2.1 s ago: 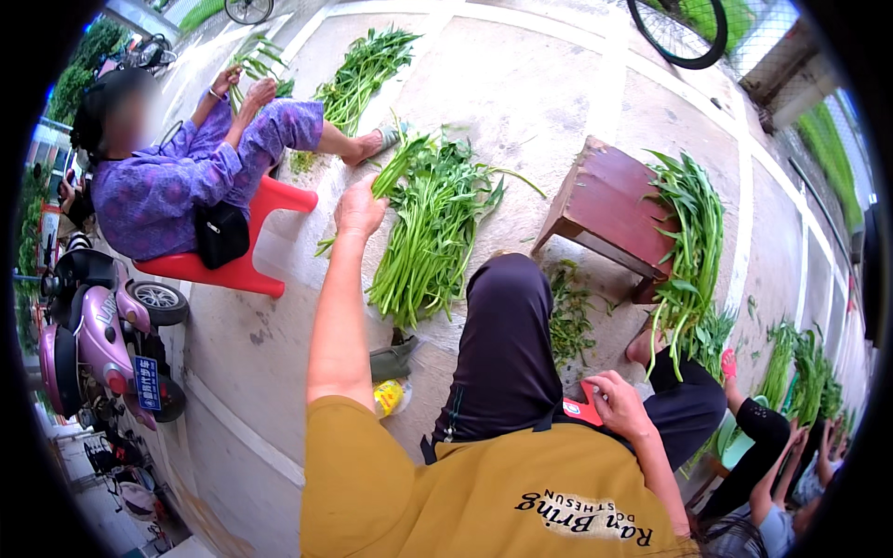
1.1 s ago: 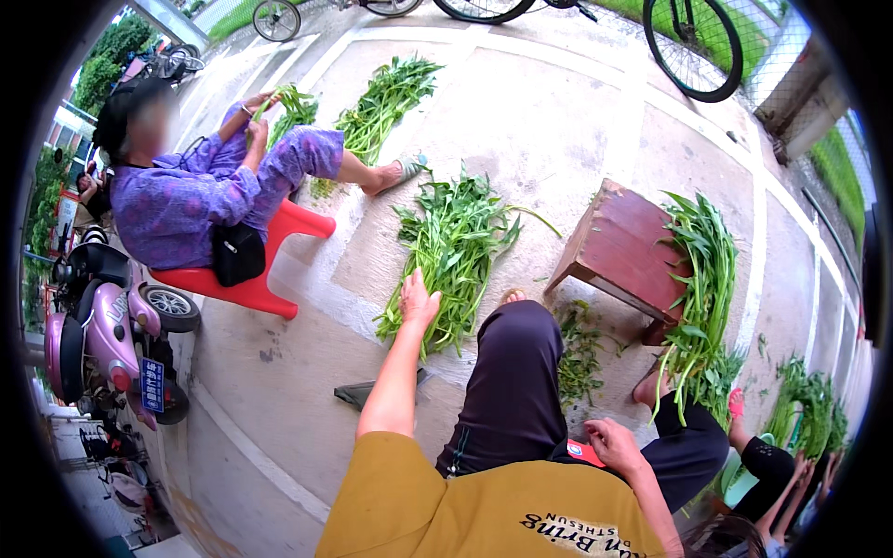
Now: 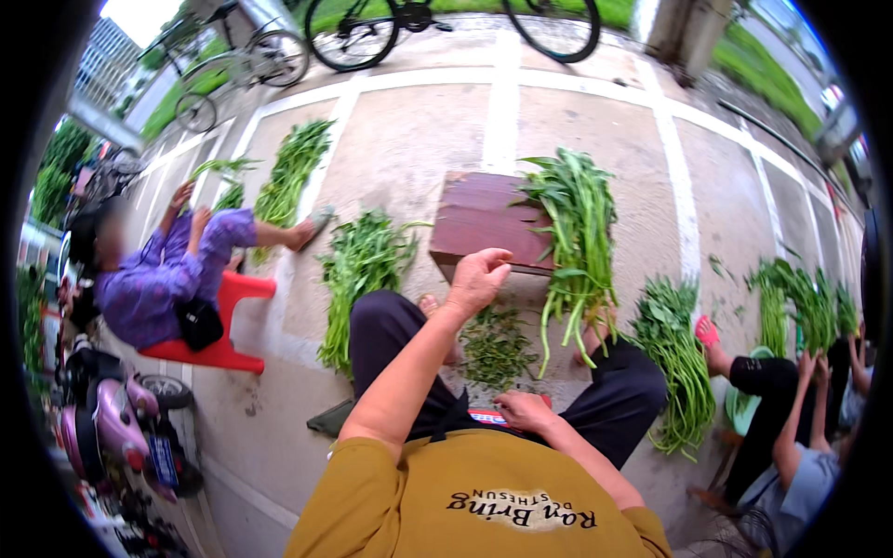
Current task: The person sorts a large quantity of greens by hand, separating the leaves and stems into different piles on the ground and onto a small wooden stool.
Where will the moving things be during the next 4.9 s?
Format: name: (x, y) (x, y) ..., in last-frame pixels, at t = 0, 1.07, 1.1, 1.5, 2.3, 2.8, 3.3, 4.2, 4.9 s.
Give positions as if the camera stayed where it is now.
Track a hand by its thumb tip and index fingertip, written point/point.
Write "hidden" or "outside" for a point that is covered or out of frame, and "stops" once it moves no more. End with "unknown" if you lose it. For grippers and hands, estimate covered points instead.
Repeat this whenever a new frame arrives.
bunch of water spinach: hidden (571, 208) (574, 208) (572, 207) (574, 178) (541, 131) (472, 182) (587, 257) (601, 289)
left hand: (509, 267)/(510, 257) (607, 254)/(573, 213) (604, 252)/(572, 215) (573, 226)/(573, 213) (579, 174)/(572, 172) (540, 145)/(537, 136) (476, 209)/(474, 187) (557, 329)/(537, 266) (568, 347)/(593, 279)
right hand: (501, 408)/(497, 401) (489, 406)/(486, 395) (490, 406)/(487, 396) (493, 411)/(493, 406) (493, 411)/(492, 406) (492, 408)/(492, 404) (500, 398)/(492, 388) (558, 329)/(544, 308) (569, 325)/(571, 297)

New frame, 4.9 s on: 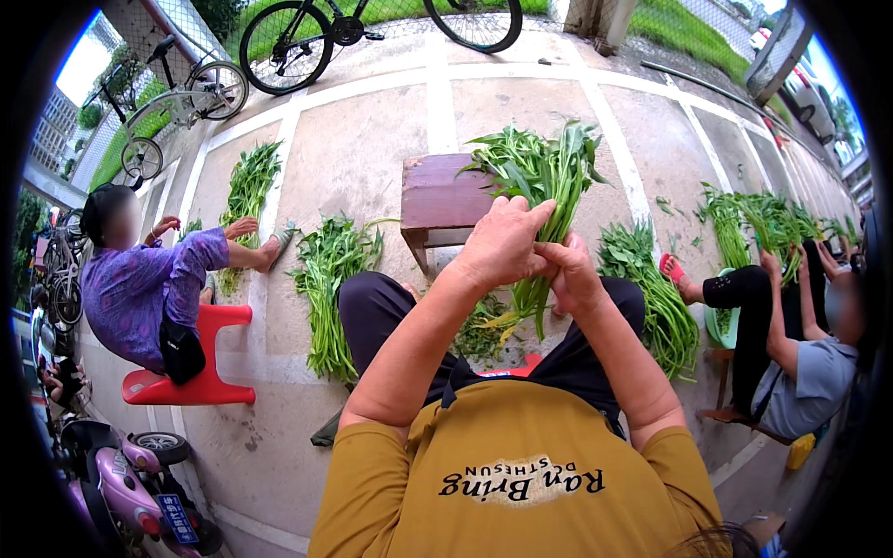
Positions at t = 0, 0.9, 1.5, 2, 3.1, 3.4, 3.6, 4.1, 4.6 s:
bunch of water spinach: (558, 206) (603, 189) (612, 193) (610, 194) (608, 199) (609, 201) (605, 202) (596, 206) (560, 187)
yellowed leaf: (505, 319) (523, 298) (486, 276) hidden hidden hidden hidden hidden hidden
left hand: (545, 264)/(549, 200) (510, 318)/(514, 300) (459, 287)/(468, 281) (495, 318)/(496, 306) (465, 286)/(471, 285) (497, 309)/(497, 300) (495, 312)/(495, 296) (504, 250)/(486, 210) (559, 268)/(530, 173)
right hand: (541, 243)/(535, 222) (603, 199)/(585, 170) (619, 194)/(601, 166) (624, 190)/(604, 162) (623, 197)/(604, 170) (627, 199)/(607, 172) unknown

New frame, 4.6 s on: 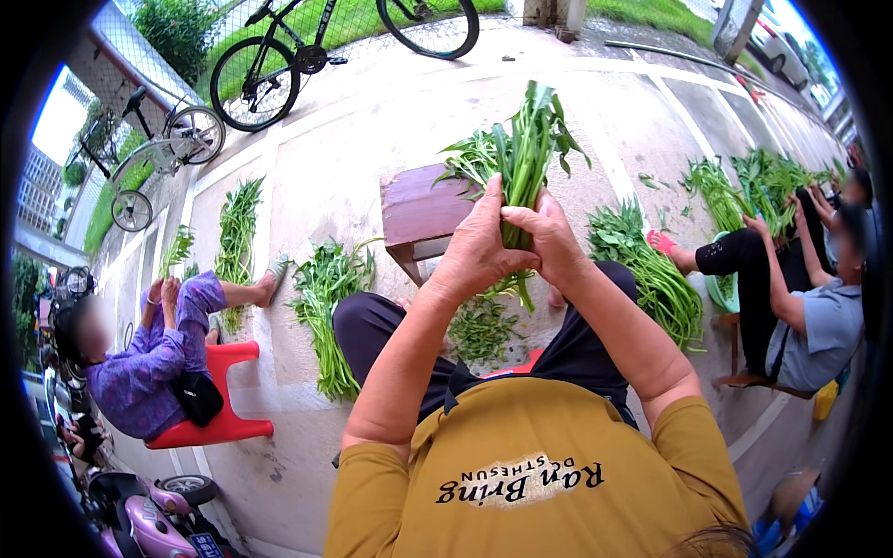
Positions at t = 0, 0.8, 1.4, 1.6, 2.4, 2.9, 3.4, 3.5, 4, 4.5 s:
bunch of water spinach: (523, 181) (390, 191) (407, 189) (411, 194) (418, 199) (357, 203) (393, 218) (407, 221) (365, 222) (442, 244)
small yellowed leaf: hidden hidden hidden (474, 279) (496, 278) hidden hidden hidden hidden hidden
yellowed leaf with thin stalk: hidden hidden hidden hidden hidden (436, 309) (456, 334) (467, 340) (479, 294) (470, 235)
left hand: (535, 261)/(492, 172) (399, 241)/(410, 202) (410, 259)/(427, 202) (416, 263)/(434, 204) (440, 255)/(434, 218) (378, 233)/(383, 208) (401, 253)/(412, 221) (411, 254)/(424, 227) (379, 234)/(388, 227) (479, 265)/(465, 251)
right hand: (510, 210)/(505, 180) (513, 274)/(501, 259) (470, 295)/(473, 286) (471, 295)/(467, 289) (505, 281)/(502, 283) (505, 324)/(496, 315) (499, 288)/(484, 261) (491, 294)/(479, 279) (532, 285)/(528, 281) (503, 264)/(504, 257)

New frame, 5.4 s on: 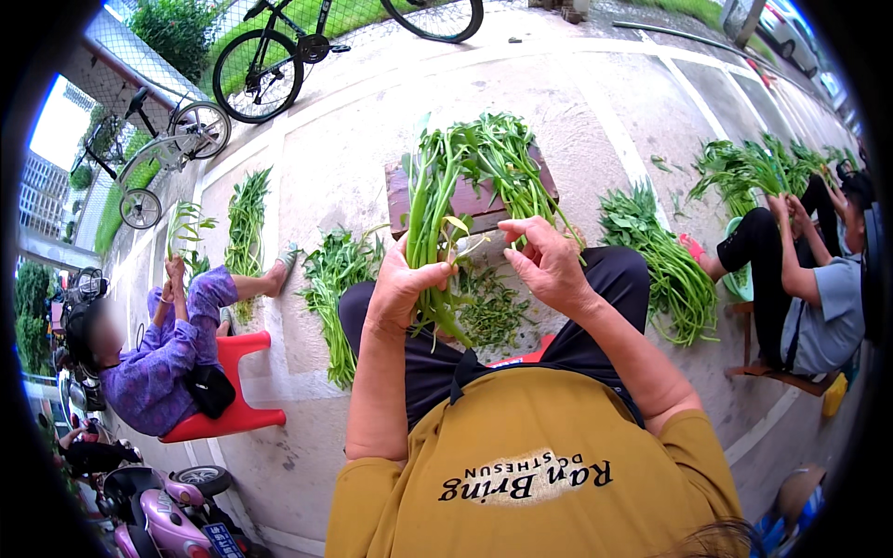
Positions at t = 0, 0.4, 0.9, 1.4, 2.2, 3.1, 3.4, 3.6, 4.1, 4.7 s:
bunch of water spinach: (428, 226) (442, 225) (446, 227) (440, 227) (433, 227) (469, 246) (467, 243) (464, 240) (459, 238) (458, 235)
yellowed leaf with thin stalk: (458, 227) (474, 239) (477, 243) (477, 247) (471, 246) (472, 292) (472, 307) (474, 305) (475, 299) (476, 292)
left hand: (452, 268)/(447, 230) (462, 273)/(457, 234) (466, 275)/(461, 237) (459, 275)/(455, 235) (450, 276)/(443, 241) (455, 306)/(466, 254) (452, 304)/(462, 255) (452, 303)/(460, 257) (453, 297)/(459, 258) (456, 290)/(459, 253)
right hand: (512, 253)/(505, 227) (505, 260)/(502, 251) (497, 271)/(497, 261) (503, 270)/(507, 268) (523, 297)/(519, 287) (501, 300)/(495, 293) (498, 308)/(491, 299) (496, 311)/(491, 300) (496, 314)/(492, 301) (495, 306)/(499, 302)

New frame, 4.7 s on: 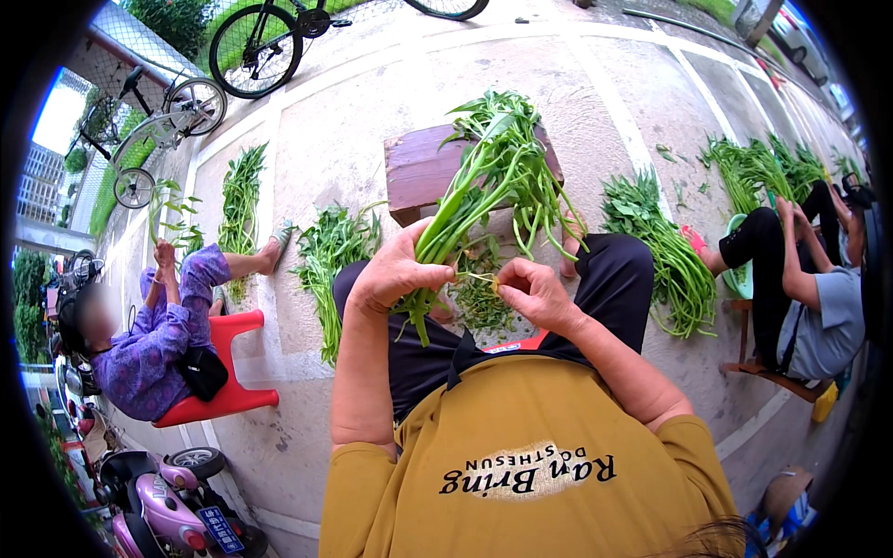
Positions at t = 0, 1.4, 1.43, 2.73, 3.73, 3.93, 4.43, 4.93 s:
bunch of water spinach: (460, 216) (472, 223) (472, 223) (449, 206) (487, 199) (527, 201) (537, 202) (539, 203)
left hand: (457, 275)/(460, 235) (472, 286)/(472, 248) (472, 285)/(472, 247) (487, 239)/(469, 222) (505, 254)/(481, 217) (528, 265)/(506, 225) (526, 269)/(517, 211) (496, 239)/(490, 217)
right hand: (496, 291)/(500, 287) (505, 283)/(503, 274) (505, 284)/(503, 275) (501, 265)/(498, 243) (504, 265)/(492, 238) (519, 247)/(506, 232) (538, 243)/(528, 228) (542, 241)/(527, 230)

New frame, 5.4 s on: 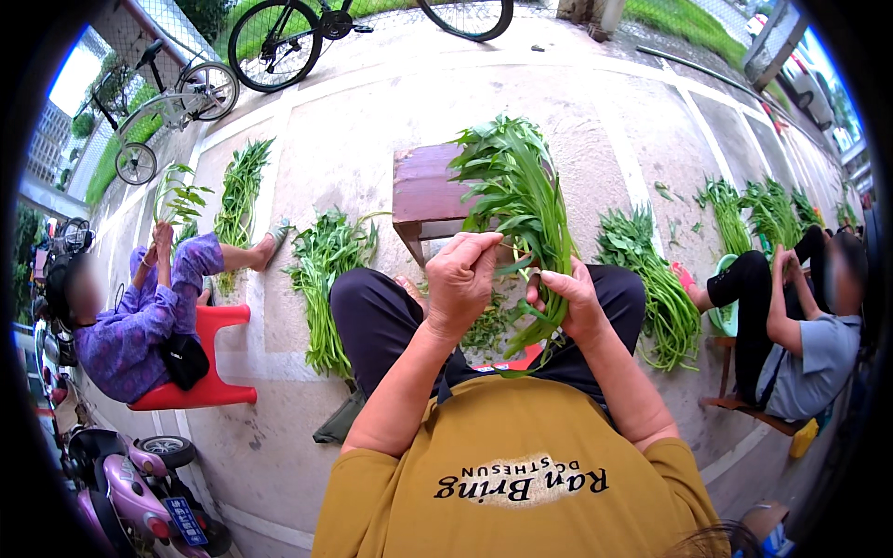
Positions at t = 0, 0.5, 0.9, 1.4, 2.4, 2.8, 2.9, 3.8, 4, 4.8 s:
bunch of water spinach: (548, 234) (571, 234) (578, 230) (582, 232) (597, 229) (596, 228) (595, 228) (590, 235) stops
narrow green leaf: hidden hidden (536, 294) (536, 297) (562, 292) (562, 293) (561, 293) (542, 292) (533, 286) (489, 267)
left hand: (493, 245)/(497, 235) (459, 252)/(461, 241) (501, 307)/(506, 275) (504, 312)/(518, 289) (441, 258)/(440, 239) (504, 299)/(509, 279) (520, 290)/(529, 262) (509, 279)/(516, 272) (497, 269)/(502, 265) (455, 253)/(459, 248)
right hand: (546, 273)/(532, 258) (571, 265)/(553, 249) (579, 259)/(565, 241) (581, 260)/(562, 240) (597, 254)/(581, 234) (598, 254)/(581, 237) (598, 253)/(580, 238) (589, 258)/(572, 242) (585, 256)/(568, 241) (580, 252)/(564, 236)

